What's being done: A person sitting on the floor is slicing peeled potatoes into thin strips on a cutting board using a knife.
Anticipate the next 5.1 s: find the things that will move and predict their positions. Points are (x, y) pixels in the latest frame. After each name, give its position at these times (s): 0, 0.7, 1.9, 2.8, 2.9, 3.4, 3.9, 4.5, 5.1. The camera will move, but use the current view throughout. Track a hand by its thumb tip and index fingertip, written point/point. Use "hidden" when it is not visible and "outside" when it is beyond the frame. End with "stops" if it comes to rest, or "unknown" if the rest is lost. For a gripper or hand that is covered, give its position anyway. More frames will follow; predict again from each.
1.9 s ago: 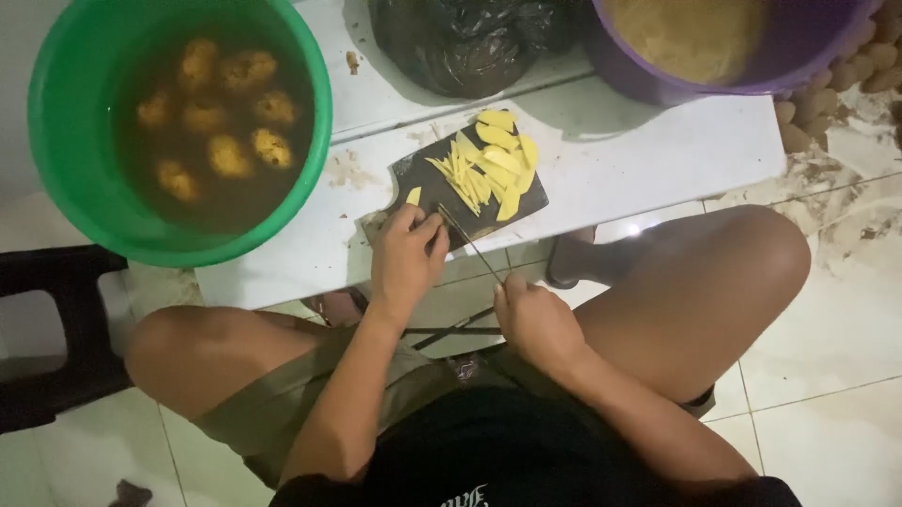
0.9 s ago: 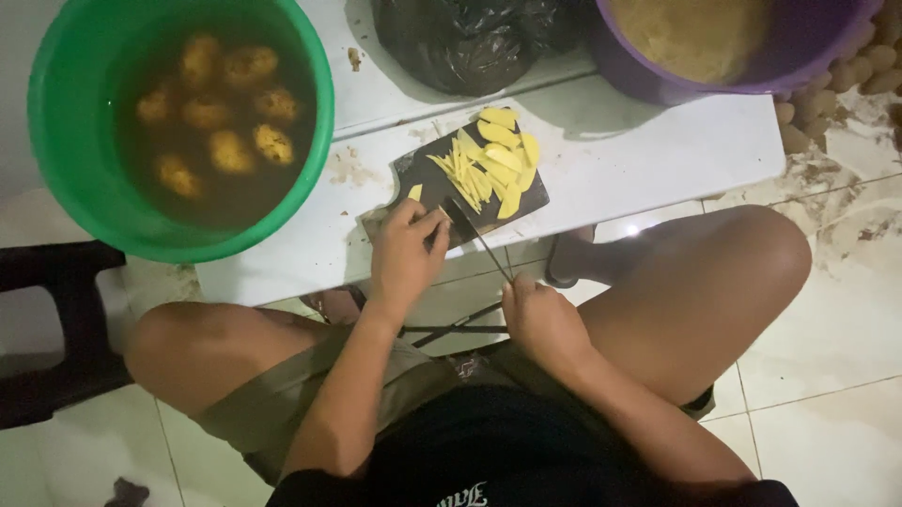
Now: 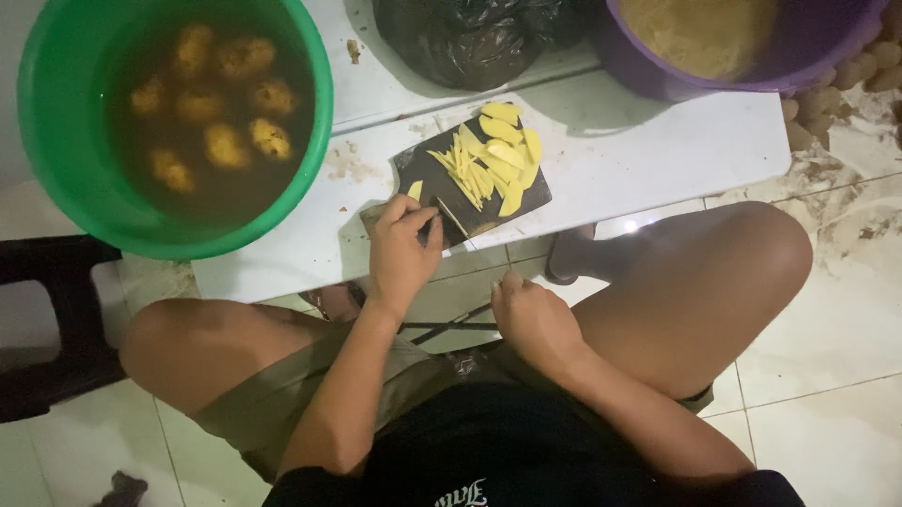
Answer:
kitchen knife: (481, 253) (494, 250) (498, 236) (503, 230) (502, 231) (498, 239) (498, 244) (481, 253) (480, 252)
small potato slice: (414, 190) (414, 190) hidden (415, 198) (417, 199) (418, 200) (438, 212) stops
left hand: (435, 219)/(435, 215) (437, 219)/(436, 215) (488, 246)/(464, 206) (427, 215)/(419, 194) (425, 215)/(424, 195) (421, 210)/(419, 177) (437, 221)/(432, 206) (427, 217)/(434, 211) (429, 215)/(433, 211)
right hand: (501, 289)/(513, 304) (513, 288)/(528, 303) (517, 274)/(531, 262) (528, 269)/(529, 264) (524, 271)/(528, 267) (518, 271)/(520, 270) (514, 270)/(517, 274) (489, 276)/(508, 283) (501, 285)/(515, 291)

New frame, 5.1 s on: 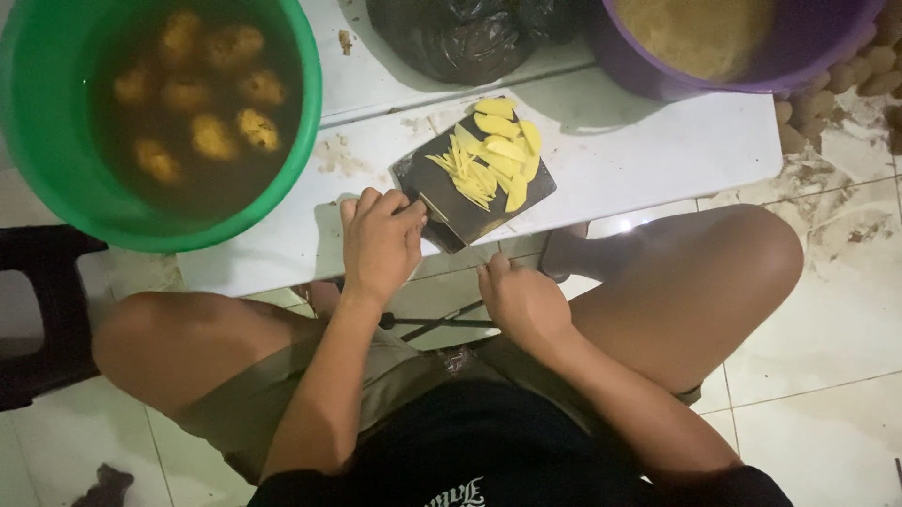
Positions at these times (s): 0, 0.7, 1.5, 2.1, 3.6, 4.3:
kitchen knife: (472, 251) (471, 251) (471, 251) (470, 249) (467, 247) (496, 226)
left hand: (421, 213)/(426, 209) (421, 209)/(423, 211) (421, 214)/(424, 210) (422, 213)/(420, 213) (418, 221)/(423, 209) (465, 230)/(451, 190)
right hand: (493, 283)/(507, 289) (492, 281)/(508, 295) (487, 276)/(506, 288) (488, 276)/(503, 284) (485, 279)/(499, 288) (512, 266)/(527, 256)

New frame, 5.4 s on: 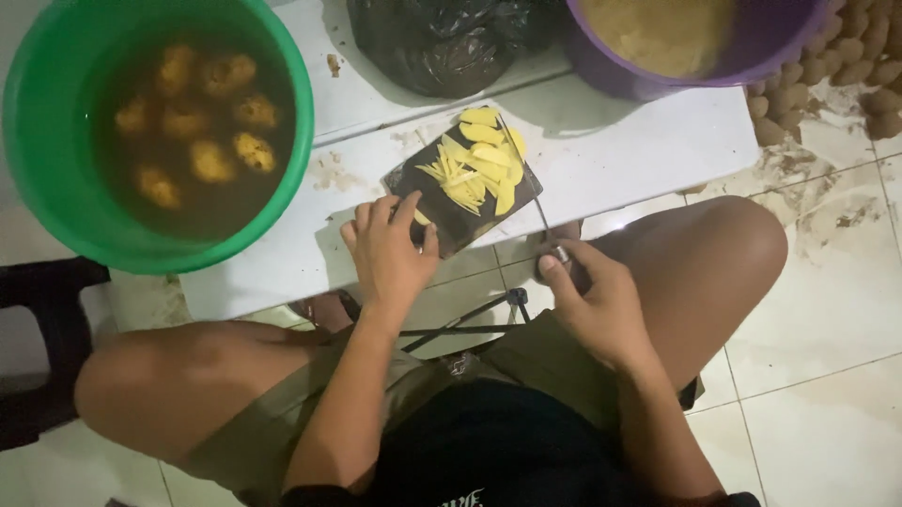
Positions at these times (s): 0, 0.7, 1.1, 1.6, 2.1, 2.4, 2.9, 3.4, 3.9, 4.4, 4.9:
kitchen knife: (540, 214) (501, 231) (484, 243) (458, 255) stops
left hand: (430, 228)/(418, 196) (422, 223)/(415, 186) (427, 217)/(424, 182) (422, 220)/(423, 206) stops
right hand: (545, 263)/(545, 254) (517, 271)/(517, 268) (500, 282)/(501, 289) (468, 287)/(475, 300) (468, 287)/(476, 304) (470, 286)/(480, 303) (472, 283)/(482, 300) (474, 284)/(482, 303) (473, 279)/(480, 298) (478, 285)/(488, 305) (479, 286)/(483, 305)

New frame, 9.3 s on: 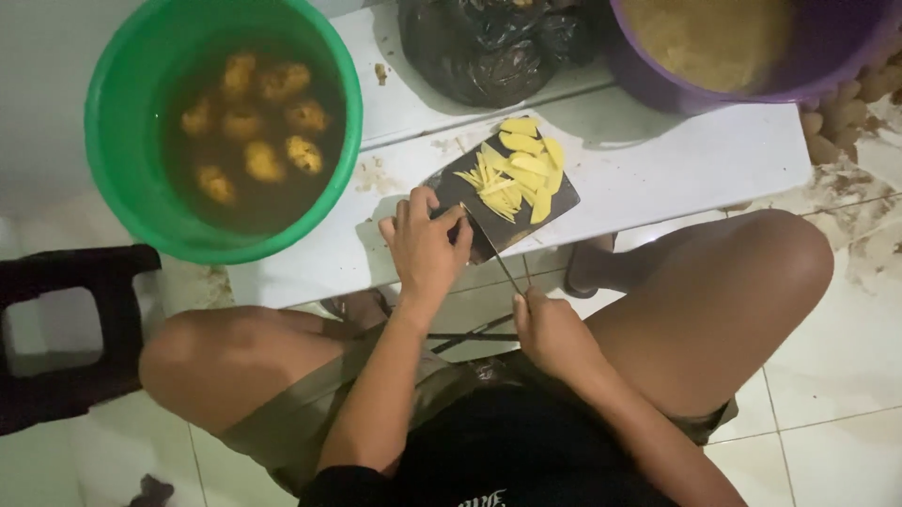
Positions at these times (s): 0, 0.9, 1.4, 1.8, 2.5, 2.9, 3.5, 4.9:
kitchen knife: (500, 262) (520, 253) (531, 253) (586, 220) (574, 210) (557, 230) (516, 235) (519, 238)
yellow potato slice: hidden hidden hidden hidden (498, 134) (472, 147) (444, 191) (481, 207)
left hand: (462, 222)/(462, 214) (509, 228)/(488, 209) (483, 200)/(478, 188) (487, 188)/(487, 180) (490, 155)/(499, 154) (465, 151)/(471, 147) (427, 188)/(449, 186) (483, 220)/(477, 208)
right hand: (521, 300)/(527, 317) (532, 297)/(541, 282) (559, 307)/(558, 295) (588, 273)/(584, 256) (583, 269)/(577, 258) (570, 275)/(560, 270) (543, 276)/(540, 264) (541, 276)/(538, 270)

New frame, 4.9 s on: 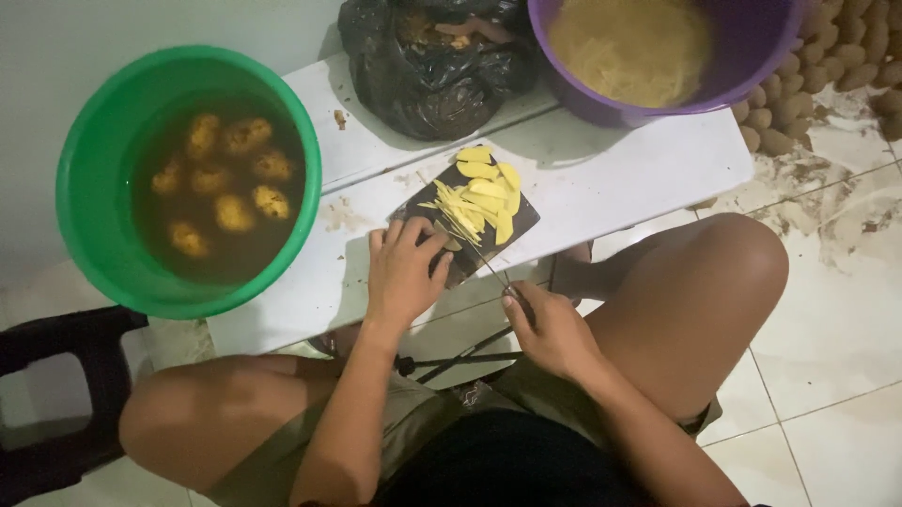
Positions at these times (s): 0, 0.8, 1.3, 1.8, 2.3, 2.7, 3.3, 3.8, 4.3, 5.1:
kitchen knife: (488, 266) (494, 261) (493, 262) (473, 278) (469, 278) (469, 279) (479, 281) (482, 275) (471, 280) (479, 281)
left hand: (451, 254)/(445, 242) (436, 249)/(447, 237) stops
right hand: (512, 302)/(511, 295) (517, 298)/(518, 291) (518, 302)/(517, 292) (488, 317)/(496, 317) (484, 318)/(493, 320) (486, 315)/(495, 322) (501, 330)/(510, 336) (500, 317)/(510, 327) (488, 319)/(501, 332) (498, 324)/(510, 334)

